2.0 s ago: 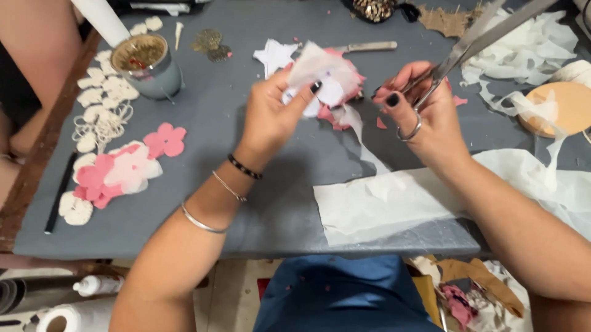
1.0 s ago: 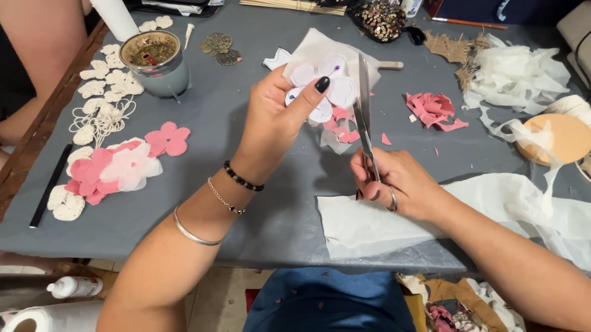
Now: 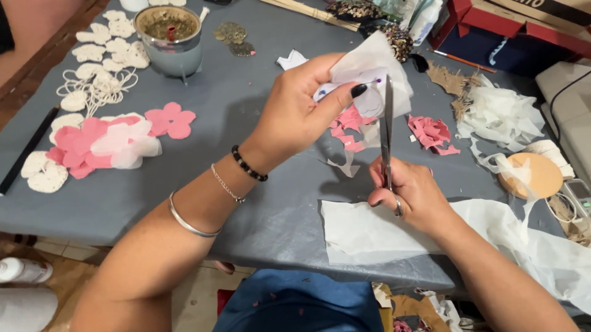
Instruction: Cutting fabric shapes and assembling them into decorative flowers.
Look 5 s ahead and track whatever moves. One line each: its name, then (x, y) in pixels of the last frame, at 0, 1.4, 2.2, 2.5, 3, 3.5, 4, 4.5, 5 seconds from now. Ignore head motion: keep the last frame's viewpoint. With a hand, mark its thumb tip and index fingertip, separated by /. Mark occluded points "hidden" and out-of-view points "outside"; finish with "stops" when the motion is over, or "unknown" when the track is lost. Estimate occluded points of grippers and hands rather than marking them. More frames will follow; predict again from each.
large metal scissors: (386, 143) (383, 151) (382, 146) (388, 138) (396, 148) (402, 146) (403, 146) (403, 143) (401, 139)
paper flower template pinned to sheer white fabric: (365, 83) (348, 100) (367, 132) (368, 124) (372, 122) (378, 141) stops
left hand: (352, 87)/(365, 66) (334, 97)/(365, 69) (370, 100)/(366, 102) (366, 136)/(363, 97) (368, 110)/(373, 105) (371, 126)/(379, 118) (373, 132)/(381, 126) (372, 130)/(384, 122) (372, 129)/(383, 112)
right hand: (374, 194)/(383, 186) (375, 204)/(403, 190) (374, 200)/(387, 187) (382, 196)/(387, 182) (385, 205)/(384, 184) (391, 216)/(384, 188) (392, 217)/(384, 188) (399, 218)/(384, 190) (393, 212)/(385, 190)

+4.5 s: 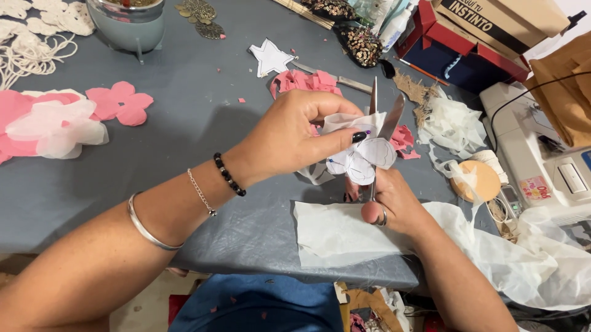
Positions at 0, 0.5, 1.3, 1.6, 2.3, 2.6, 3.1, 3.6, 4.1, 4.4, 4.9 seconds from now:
large metal scissors: (377, 148) (374, 143) (372, 147) (373, 151) (403, 129) (407, 135) (407, 131) (412, 132) (422, 122) (425, 120) (351, 153)
paper flower template pinned to sheer white fabric: (358, 149) (359, 146) (345, 141) (338, 140) (331, 153) (337, 173) (350, 164) (354, 143) (339, 142) (337, 136) (335, 92)
left hand: (353, 134)/(365, 126) (351, 132)/(363, 115) (341, 124)/(354, 113) (333, 123)/(348, 118) (337, 139)/(347, 136) (339, 166)/(350, 150) (355, 158)/(368, 129) (366, 153)/(357, 118) (348, 148)/(339, 155) (340, 139)/(333, 146) (343, 90)/(329, 98)
right hand: (372, 223)/(354, 194) (365, 217)/(355, 193) (356, 207)/(365, 186) (357, 198)/(372, 185) (401, 185)/(374, 172) (361, 181)/(357, 154) (363, 166)/(369, 150) (369, 154)/(376, 144) (364, 150)/(373, 140) (368, 141)/(377, 131) (348, 204)/(330, 183)

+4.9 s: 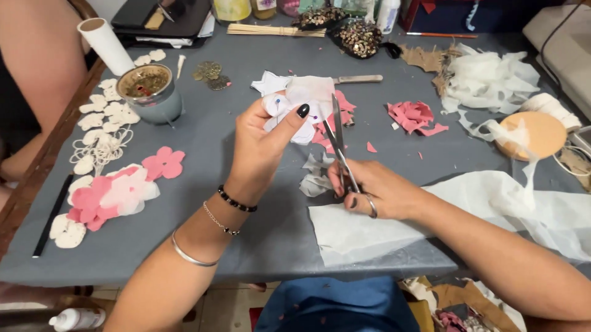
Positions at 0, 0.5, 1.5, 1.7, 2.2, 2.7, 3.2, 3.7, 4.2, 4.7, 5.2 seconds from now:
large metal scissors: (340, 155) (340, 146) (339, 146) (340, 145) (348, 148) (350, 151) (348, 153) (351, 155) (351, 152) stops
paper flower template pinned to sheer white fabric: (299, 109) (299, 116) (291, 115) (290, 113) (289, 108) (282, 112) (279, 120) (282, 120) (301, 123) (320, 140) (317, 143)
left hand: (304, 105)/(296, 116) (303, 116)/(301, 113) (293, 114)/(288, 122) (293, 114)/(288, 121) (291, 113)/(286, 118) (282, 120)/(283, 122) (277, 129)/(273, 133) (281, 130)/(278, 129) (305, 131)/(299, 110) (315, 130)/(316, 117) (314, 128)/(319, 118)
right hand: (342, 204)/(334, 186) (333, 188)/(344, 184) (335, 187)/(349, 187) (334, 185)/(352, 187) (347, 190)/(361, 185) (350, 194)/(370, 185) (357, 201)/(377, 185) (357, 204)/(372, 187) (357, 199)/(365, 186) (355, 199)/(360, 178) (357, 205)/(361, 182)

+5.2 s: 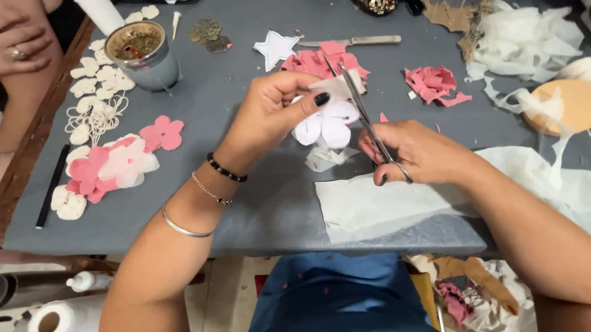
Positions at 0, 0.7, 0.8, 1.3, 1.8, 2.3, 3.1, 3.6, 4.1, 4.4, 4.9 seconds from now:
large metal scissors: (366, 122) (371, 135) (376, 129) (386, 112) (385, 126) (392, 125) (434, 87) (379, 121) (399, 87) (414, 83) (410, 92)
paper flower template pinned to sheer white fabric: (328, 114) (340, 126) (337, 124) (326, 125) (310, 98) (315, 105) (329, 127) (366, 136) (348, 139) (341, 124) (341, 130)
left hand: (326, 97)/(332, 85) (334, 115)/(332, 114) (332, 116)/(332, 110) (326, 108)/(325, 104) (303, 82)/(303, 76) (311, 91)/(310, 86) (327, 116)/(324, 106) (356, 142)/(367, 132) (360, 141)/(338, 96) (353, 122)/(348, 127) (347, 123)/(338, 135)
right hand: (369, 183)/(374, 157) (375, 187)/(367, 160) (379, 180)/(372, 156) (392, 166)/(377, 147) (425, 187)/(405, 166) (421, 183)/(411, 165) (423, 157)/(401, 127) (368, 155)/(389, 127) (372, 139)/(390, 119) (367, 123)/(391, 112) (370, 125)/(391, 116)

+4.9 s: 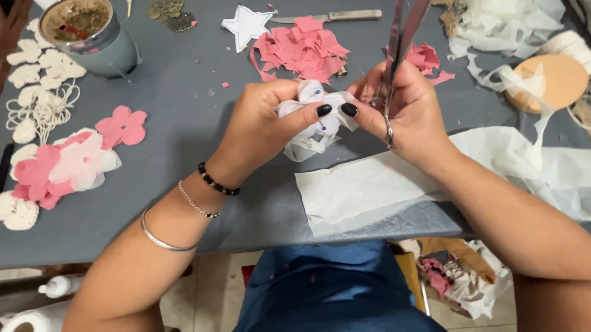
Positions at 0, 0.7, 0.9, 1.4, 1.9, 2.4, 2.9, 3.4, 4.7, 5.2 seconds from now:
large metal scissors: (392, 69) (367, 84) (362, 83) (365, 83) (382, 53) (438, 98) (444, 293) (471, 279) (418, 294) (418, 282)
paper flower template pinned to sheer white fabric: (319, 114) (330, 128) (327, 132) (329, 130) (330, 120) (323, 125) (354, 245) (347, 267) (394, 285) (387, 283)
left hand: (324, 106)/(315, 121) (333, 127)/(337, 114) (330, 124)/(335, 124) (327, 118)/(328, 116) (331, 110)/(336, 122) (313, 103)/(317, 113) (337, 237)/(337, 236) (332, 252)/(337, 248) (379, 267)/(382, 269) (378, 270)/(378, 258)
right hand: (350, 108)/(371, 97) (347, 120)/(364, 106) (349, 124)/(362, 108) (355, 136)/(364, 112) (360, 101)/(386, 90) (376, 165)/(421, 143) (381, 263)/(413, 269) (429, 326)/(422, 279) outside/(396, 309) outside/(419, 303)

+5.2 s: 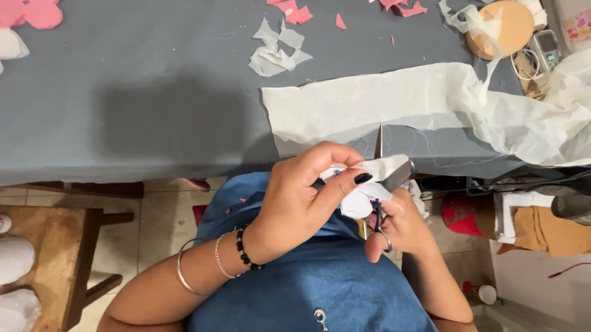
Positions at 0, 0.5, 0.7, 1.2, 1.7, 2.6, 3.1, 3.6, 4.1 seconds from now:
large metal scissors: (379, 201) (371, 194) (374, 186) (371, 173) (373, 166) (379, 162) (399, 160) stops
paper flower template pinned to sheer white fabric: (364, 186) (362, 187) (364, 183) (363, 168) (369, 165) (370, 160) (382, 155) (379, 152) (373, 144)
left hand: (357, 174)/(357, 165) (355, 167)/(357, 164) (355, 161)/(356, 160) (353, 145)/(356, 142) (358, 142)/(358, 138) (364, 135)/(362, 134) (382, 129)/(383, 127) (375, 128)/(378, 131) (370, 128)/(368, 134)
right hand: (379, 255)/(376, 221) (366, 251)/(346, 210) (362, 246)/(336, 180) (352, 235)/(333, 182) (347, 228)/(338, 193) (359, 219)/(358, 206) (386, 229)/(381, 201) (385, 226)/(379, 202) (391, 219)/(394, 197)

